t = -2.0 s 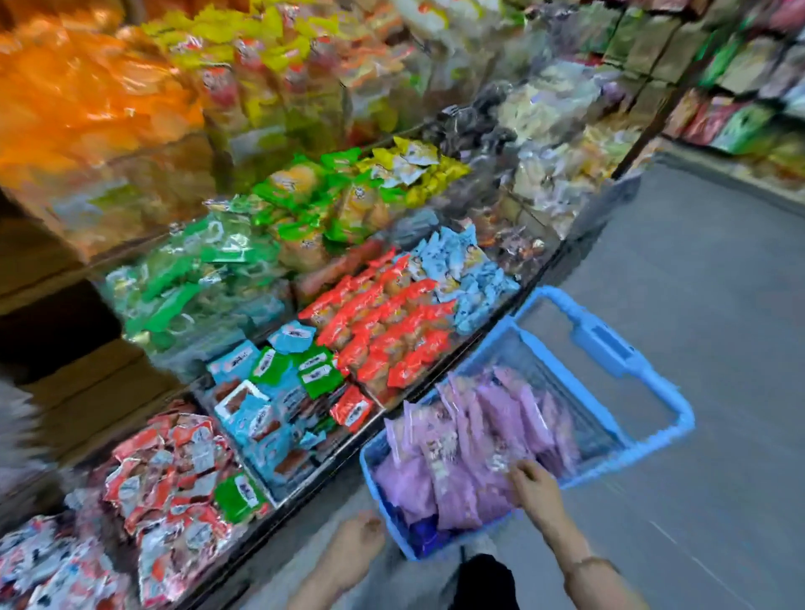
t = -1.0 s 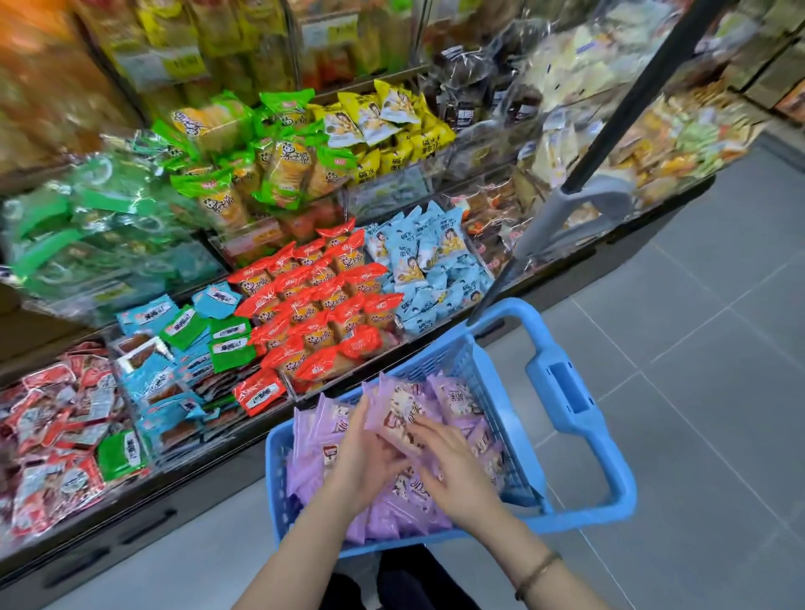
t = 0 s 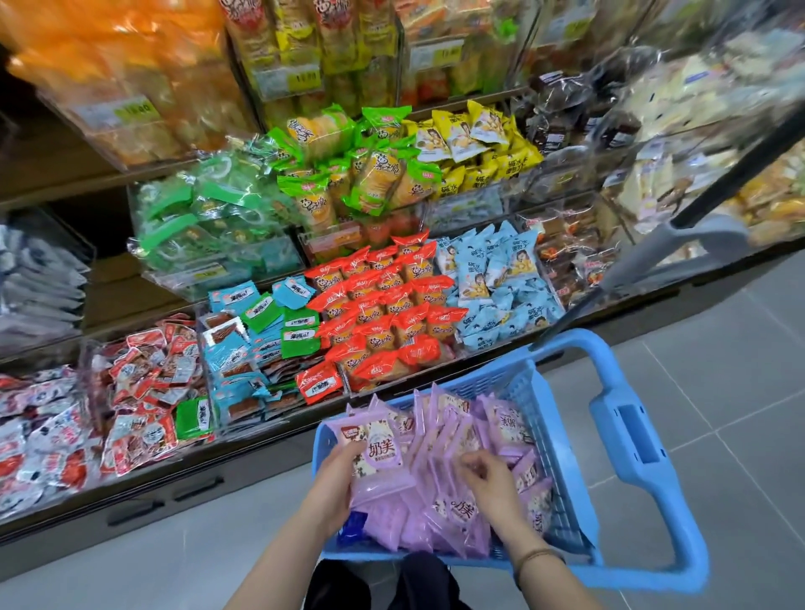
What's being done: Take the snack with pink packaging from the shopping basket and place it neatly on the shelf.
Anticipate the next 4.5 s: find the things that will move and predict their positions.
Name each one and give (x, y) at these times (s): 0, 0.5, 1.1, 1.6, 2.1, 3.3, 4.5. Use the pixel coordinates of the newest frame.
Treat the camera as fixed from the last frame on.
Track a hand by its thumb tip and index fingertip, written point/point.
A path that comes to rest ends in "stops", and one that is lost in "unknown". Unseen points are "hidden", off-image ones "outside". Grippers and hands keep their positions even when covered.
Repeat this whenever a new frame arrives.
pink snack packet: hidden hidden hidden hidden hidden (526, 483) (141, 484)
pink snack packet: hidden hidden (526, 483) (529, 488) (506, 467) (387, 492) outside
pink snack packet: (463, 443) (463, 450) (419, 467) (397, 477) (409, 484) hidden hidden
pink snack packet: (374, 453) (362, 475) (381, 453) hidden hidden hidden hidden
left hand: (370, 445)/(378, 440) (366, 468)/(373, 460) (416, 463)/(414, 448) (409, 480)/(401, 461) (408, 453)/(407, 456) (377, 494)/(391, 483) outside
right hand: (458, 469)/(460, 465) (458, 469)/(461, 450) (447, 506)/(433, 467) (501, 507)/(526, 499) (488, 500)/(507, 454) (519, 479)/(516, 500) (199, 487)/(186, 488)

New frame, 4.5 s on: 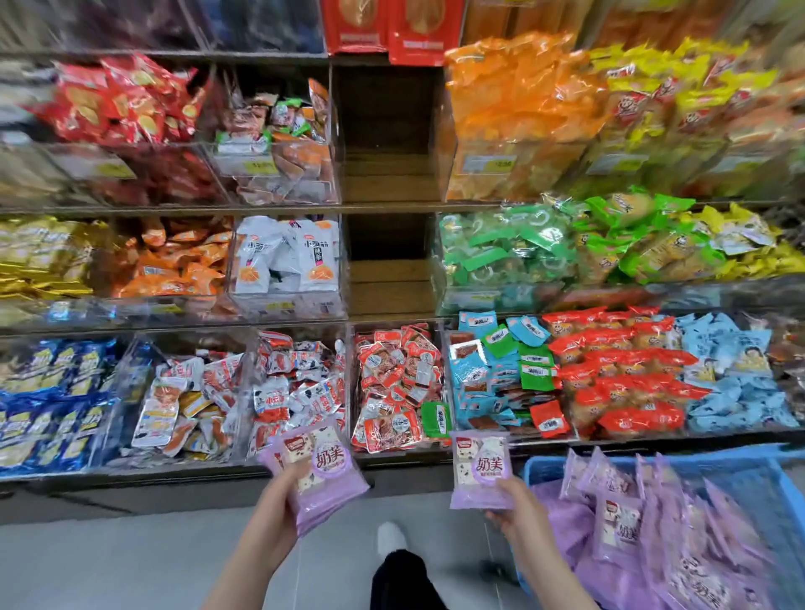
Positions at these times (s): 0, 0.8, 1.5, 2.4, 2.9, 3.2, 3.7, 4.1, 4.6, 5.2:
pink snack packet: (481, 469) (369, 190) (360, 147) (352, 137) stops
pink snack packet: (320, 468) (292, 224) (282, 191) (340, 192) (398, 163) (398, 163) (396, 137) (388, 131) stops
pink snack packet: hidden hidden hidden (318, 235) (328, 257) (328, 259) (331, 266) (329, 260) (335, 249) (392, 183)
pink snack packet: hidden hidden hidden (339, 270) hidden hidden hidden hidden (320, 272) (332, 267)
left hand: (314, 469)/(332, 455) (289, 248)/(296, 248) (287, 227)/(295, 229) (331, 215)/(342, 227) (328, 233)/(325, 254) (327, 234)/(320, 256) (328, 245)/(320, 264) (323, 235)/(322, 258) (319, 225)/(331, 242) (333, 263)/(330, 259)
right hand: (497, 487)/(490, 485) (386, 206)/(379, 205) (377, 168)/(381, 167) (363, 228)/(363, 228) (404, 197)/(425, 185) (407, 220)/(422, 192) (395, 182)/(404, 166) (387, 181)/(397, 165) (342, 258)/(348, 265) (409, 193)/(405, 191)

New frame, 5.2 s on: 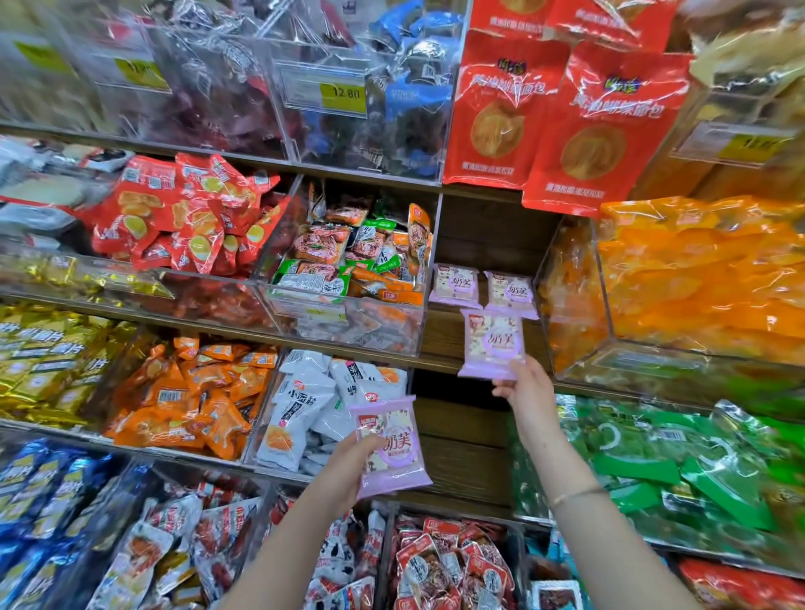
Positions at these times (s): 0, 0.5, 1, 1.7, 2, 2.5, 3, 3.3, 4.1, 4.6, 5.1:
pink snack packet: (492, 343) (458, 274) (458, 279) (458, 279) (458, 279) (458, 279) (458, 279) (458, 279) (458, 279) (458, 279) hidden
pink snack packet: (389, 445) (390, 446) (392, 445) (490, 368) (503, 306) (512, 289) (514, 286) (517, 289) (517, 289) (517, 289) hidden
left hand: (393, 444)/(389, 440) (390, 446)/(387, 438) (393, 437)/(386, 434) (364, 443)/(340, 465) (357, 447)/(341, 461) (356, 450)/(342, 459) (355, 451)/(341, 463) (352, 456)/(345, 453) outside outside outside
right hand: (512, 361)/(505, 351) (473, 279)/(474, 281) (453, 362)/(452, 360) (505, 378)/(493, 381) (513, 311)/(508, 314) (511, 335)/(512, 327) (507, 321)/(506, 317) (510, 382)/(506, 370) outside outside outside

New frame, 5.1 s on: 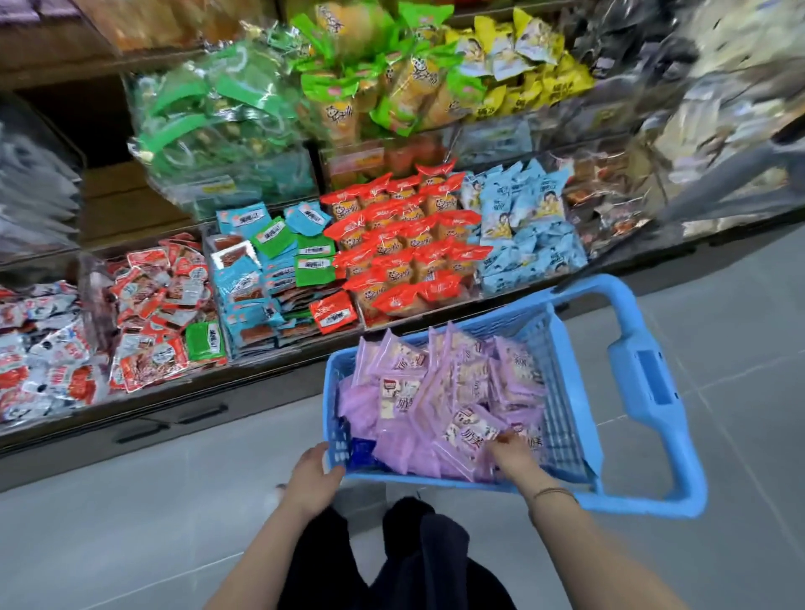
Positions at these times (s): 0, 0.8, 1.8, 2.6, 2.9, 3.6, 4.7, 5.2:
pink snack packet: hidden hidden hidden hidden hidden hidden (443, 403) (426, 423)
pink snack packet: hidden hidden hidden (521, 433) (517, 435) (448, 428) (317, 426) (269, 450)
pink snack packet: hidden hidden (458, 383) (387, 418) (377, 430) (407, 422) hidden hidden
pink snack packet: (469, 436) (467, 426) (363, 403) hidden hidden hidden hidden hidden
left hand: (339, 468)/(327, 449) (412, 413)/(414, 411) (351, 393)/(355, 395) (399, 427)/(378, 414) (380, 436)/(366, 424) (422, 414)/(412, 413) (325, 435)/(317, 431) (278, 457)/(287, 450)
right hand: (486, 451)/(485, 452) (480, 425)/(479, 425) (455, 390)/(452, 400) (517, 445)/(537, 446) (498, 450)/(544, 434) (451, 411)/(463, 402) (436, 409)/(436, 417) (437, 407)/(443, 422)

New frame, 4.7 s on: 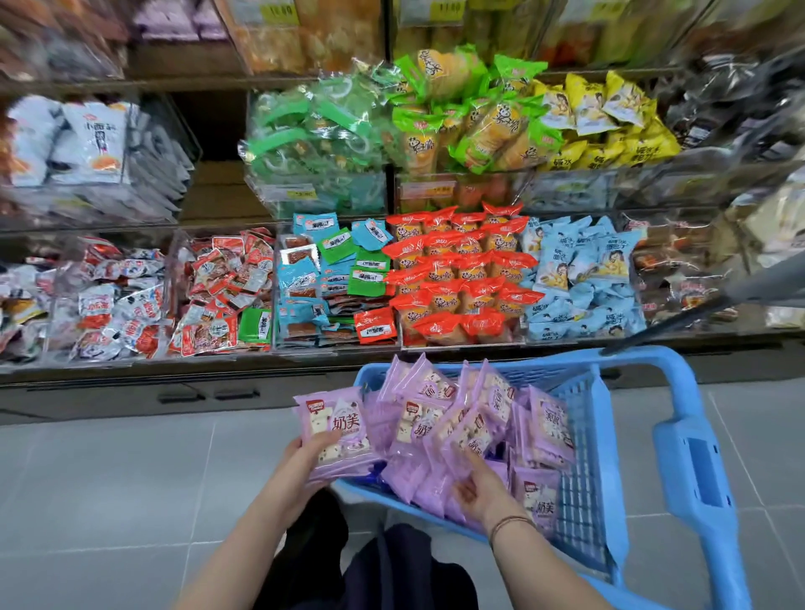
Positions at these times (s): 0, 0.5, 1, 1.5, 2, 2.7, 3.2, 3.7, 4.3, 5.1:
pink snack packet: (463, 439) (431, 456) (279, 437) (129, 308) (73, 94) outside outside stops
pink snack packet: (336, 429) (260, 441) outside outside outside outside outside outside outside outside
left hand: (341, 439)/(335, 434) (294, 448)/(303, 444) (100, 424)/(128, 416) outside/(61, 332) (6, 162)/(54, 184) outside/(31, 102) (2, 73)/(58, 110) (28, 82)/(81, 117) (57, 116)/(50, 117) (68, 117)/(64, 111)
right hand: (455, 444)/(453, 453) (456, 442)/(459, 459) (335, 442)/(346, 448) (225, 334)/(227, 336) (172, 152)/(180, 153) outside (85, 31)/(95, 42) (99, 100)/(107, 107) outside (223, 26)/(235, 42)

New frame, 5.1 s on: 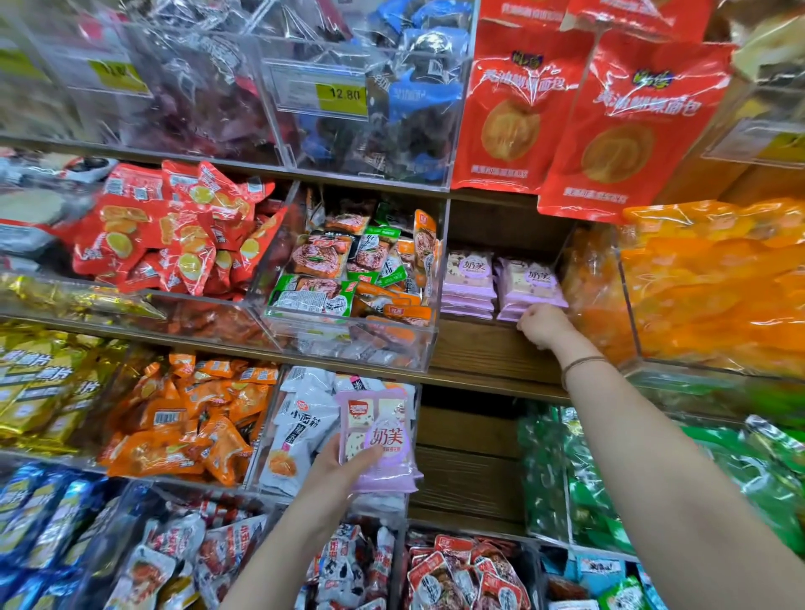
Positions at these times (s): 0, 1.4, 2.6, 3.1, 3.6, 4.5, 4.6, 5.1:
pink snack packet: (379, 438) (472, 263) (471, 263) (471, 263) (471, 263) (471, 263) (471, 263) hidden
pink snack packet: hidden (402, 438) (524, 369) (534, 272) stops
left hand: (387, 448)/(373, 428) (393, 445)/(394, 434) (443, 337)/(426, 323) (433, 310)/(405, 320) (430, 311)/(403, 321) outside outside outside
right hand: (528, 316)/(525, 324) (494, 264)/(497, 264) (538, 373)/(534, 369) (550, 278)/(550, 289) (518, 301)/(514, 315) outside outside outside

